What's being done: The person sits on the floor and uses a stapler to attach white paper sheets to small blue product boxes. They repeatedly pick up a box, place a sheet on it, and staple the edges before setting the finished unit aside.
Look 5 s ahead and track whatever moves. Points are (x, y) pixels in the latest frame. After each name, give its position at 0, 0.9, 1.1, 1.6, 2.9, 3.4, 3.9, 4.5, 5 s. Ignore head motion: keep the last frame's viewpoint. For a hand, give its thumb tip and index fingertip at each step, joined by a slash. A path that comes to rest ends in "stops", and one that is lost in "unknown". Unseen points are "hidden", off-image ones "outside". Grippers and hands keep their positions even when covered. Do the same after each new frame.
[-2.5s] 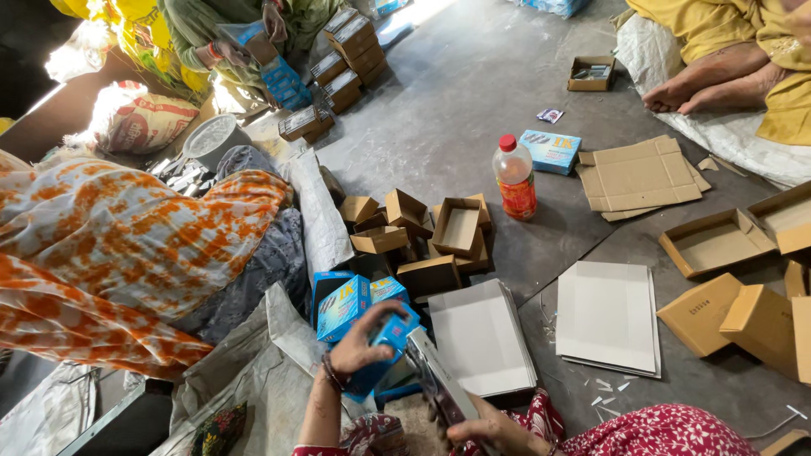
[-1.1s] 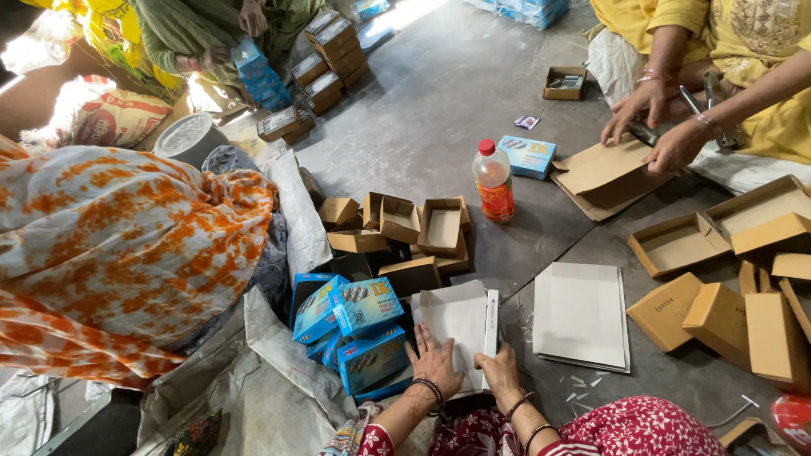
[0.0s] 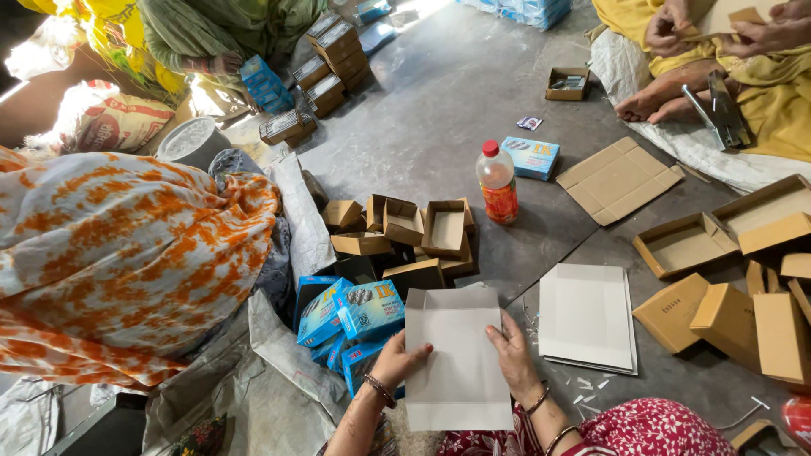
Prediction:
metal plier stapler: (483, 329) (483, 329) (483, 329) (481, 341) (446, 371) (433, 384) (428, 387) (429, 382) (465, 339)
blue printed box with white inside: (456, 358) (471, 397) (468, 401) (431, 375) (392, 367) (382, 370) (379, 373) (381, 357) (427, 314)
left hand: (425, 341)/(421, 323) (438, 340)/(448, 327) (441, 341)/(467, 334) (388, 326)/(417, 315) (406, 370)/(403, 330) (387, 367)/(402, 323) (378, 368)/(406, 325) (373, 363)/(393, 310) (415, 357)/(360, 297)
right hand: (492, 325)/(495, 306) (463, 343)/(468, 334) (467, 345)/(467, 339) (474, 380)/(499, 330) (456, 403)/(455, 376) (456, 433)/(427, 399) (458, 441)/(424, 413) (439, 420)/(434, 387) (475, 333)/(484, 308)

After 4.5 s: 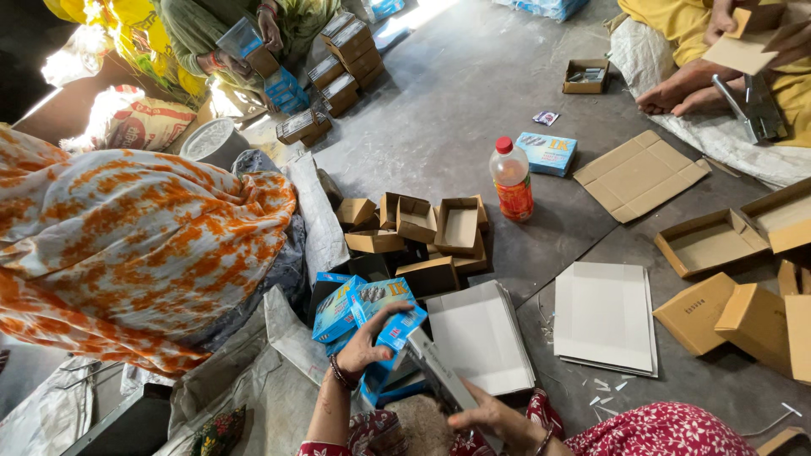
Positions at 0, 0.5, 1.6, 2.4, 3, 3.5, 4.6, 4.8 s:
metal plier stapler: (442, 377) (479, 334) (479, 334) (467, 343) (452, 366) (449, 362) (444, 363) (442, 365)
blue printed box with white inside: (393, 351) (440, 309) (460, 403) (397, 353) stops
left hand: (385, 357)/(406, 305) (427, 352)/(372, 292) (432, 343)/(469, 358) (372, 341)/(394, 310) (385, 363)/(399, 319) (405, 373)/(409, 326) stops
right hand: (453, 415)/(449, 382) (490, 328)/(499, 303) (467, 349)/(468, 340) (472, 362)/(471, 351) (470, 389)/(443, 397) (458, 407)/(443, 383) (450, 405)/(443, 390) (446, 406)/(445, 391)

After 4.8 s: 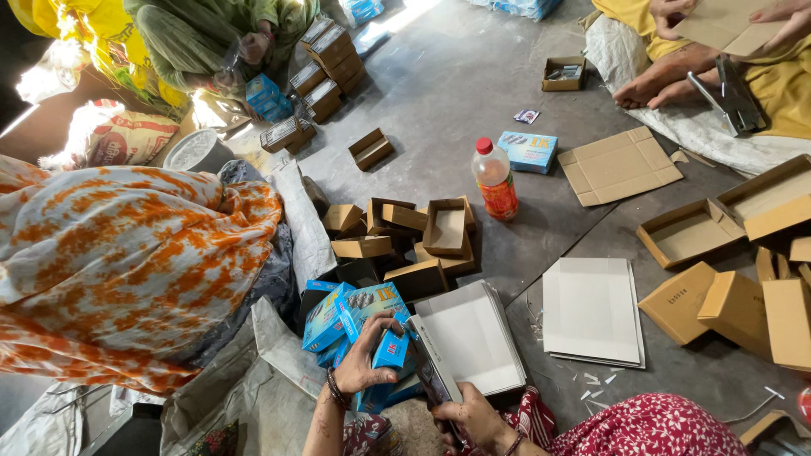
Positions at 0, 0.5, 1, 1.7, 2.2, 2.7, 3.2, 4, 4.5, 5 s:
metal plier stapler: (433, 369) (442, 376) (431, 389) (426, 391) (430, 385) (479, 353) (485, 358) stops
blue printed box: (373, 305) (373, 305) (373, 305) (373, 305) (373, 305) (373, 305) (373, 305) (382, 297) (361, 294) (199, 13)
blue printed box with white inside: (387, 361) (380, 364) (377, 369) (380, 364) (365, 357) (352, 320) (358, 324) (373, 331) (394, 336) (285, 74)
bunch of blue printed boxes: (326, 318) (326, 318) (326, 318) (326, 318) (326, 318) (326, 318) (326, 318) (337, 301) (331, 310) (165, 88)
left hand: (394, 383)/(399, 330) (363, 366)/(394, 316) (364, 370)/(397, 320) (375, 376)/(401, 328) (365, 367)/(380, 312) (346, 322)/(333, 295) (322, 308)/(309, 299) (328, 316)/(338, 308) (338, 348)/(331, 316) (184, 127)/(81, 90)
right hand: (438, 410)/(438, 395) (461, 422)/(433, 393) (456, 440)/(423, 410) (453, 445)/(429, 402) (445, 433)/(438, 385) (487, 391)/(499, 333) (407, 366)/(434, 314) (378, 346)/(409, 299) (412, 356)/(431, 329) (359, 137)/(411, 88)

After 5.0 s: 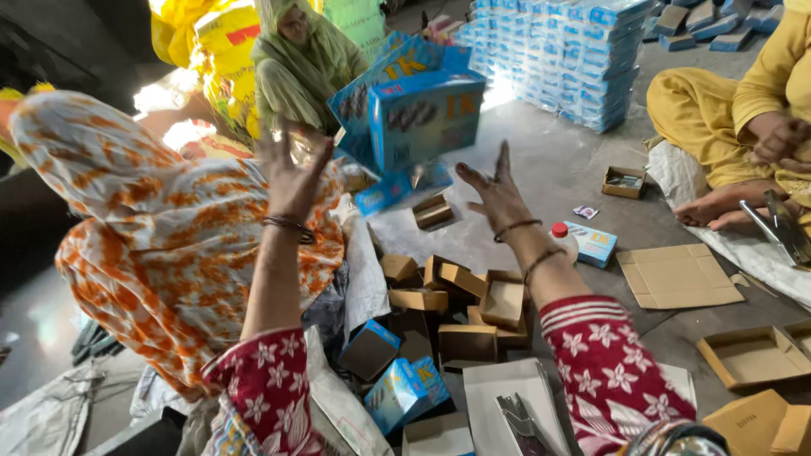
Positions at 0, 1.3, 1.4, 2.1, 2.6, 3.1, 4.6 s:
blue printed box: (405, 393) (403, 367) (405, 367) (415, 361) (392, 169) (385, 167) hidden
blue box with dark inside: (369, 351) (369, 351) (369, 351) (369, 351) (369, 351) (372, 328) (416, 176)
left hand: (342, 138)/(275, 93) (435, 397)/(436, 337) (439, 394)/(437, 338) (439, 388)/(451, 349) (366, 220)/(373, 194) (365, 343)/(358, 312) (445, 328)/(445, 312)
right hand: (465, 180)/(509, 151) (541, 410)/(538, 364) (540, 409)/(537, 363) (540, 408)/(539, 362) (542, 409)/(544, 363) (547, 404)/(542, 356) (539, 409)/(539, 365)

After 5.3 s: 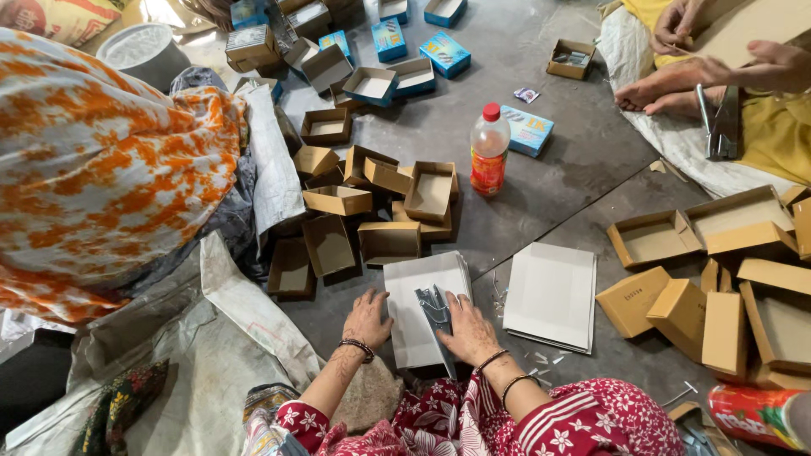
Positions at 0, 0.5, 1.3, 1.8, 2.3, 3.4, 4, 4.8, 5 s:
blue box with white inside: (370, 85) (370, 103) stops
blue and white carton sheet: (427, 308) (422, 298) (422, 290) (422, 295) (396, 273) (521, 299) (488, 300) (436, 346) (438, 340)
left hand: (389, 322)/(385, 294) (421, 334)/(404, 289) (414, 314)/(408, 279) (409, 297)/(402, 285) (375, 288)/(373, 282) (396, 302)/(411, 306) (382, 293)/(399, 294) (384, 297)/(392, 289) (404, 289)/(415, 291)
right hand: (440, 336)/(450, 289) (431, 327)/(458, 290) (432, 320)/(459, 289) (433, 319)/(461, 289) (438, 285)/(436, 280) (561, 262)/(566, 249) (515, 286)/(519, 265) (469, 293)/(462, 282) (456, 299)/(451, 289)

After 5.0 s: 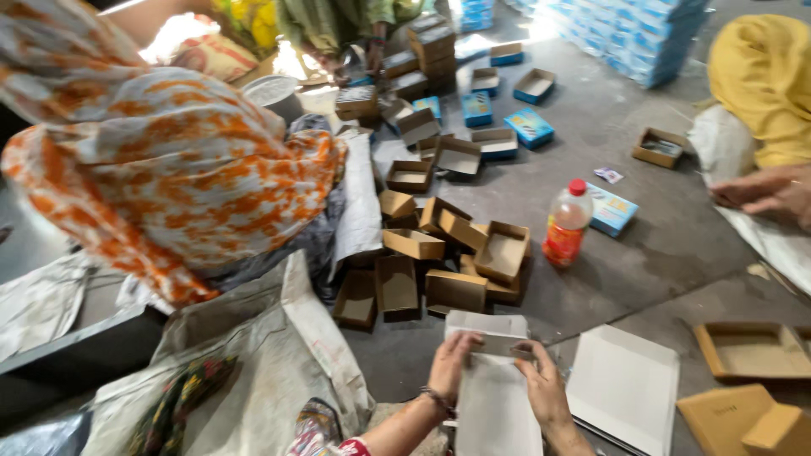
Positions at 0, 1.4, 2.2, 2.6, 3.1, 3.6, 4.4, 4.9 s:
metal plier stapler: (499, 394) (499, 394) (498, 370) (478, 387) (471, 395) (465, 404) (444, 410) (438, 407)
blue and white carton sheet: (495, 399) (468, 396) (423, 357) (427, 352) (432, 360) (426, 363) (415, 368) (412, 366)
left hand: (468, 336)/(479, 341) (435, 331)/(479, 345) (410, 330)/(431, 312) (423, 354)/(439, 323) (436, 369)/(444, 333) (428, 370)/(447, 323) (416, 368)/(450, 337) (418, 368)/(447, 338)
right hand: (520, 360)/(517, 349) (519, 347)/(520, 338) (518, 388)/(490, 389) (488, 425)/(462, 411) (475, 430)/(459, 406) (462, 445)/(446, 419) outside/(432, 431) outside/(424, 434)

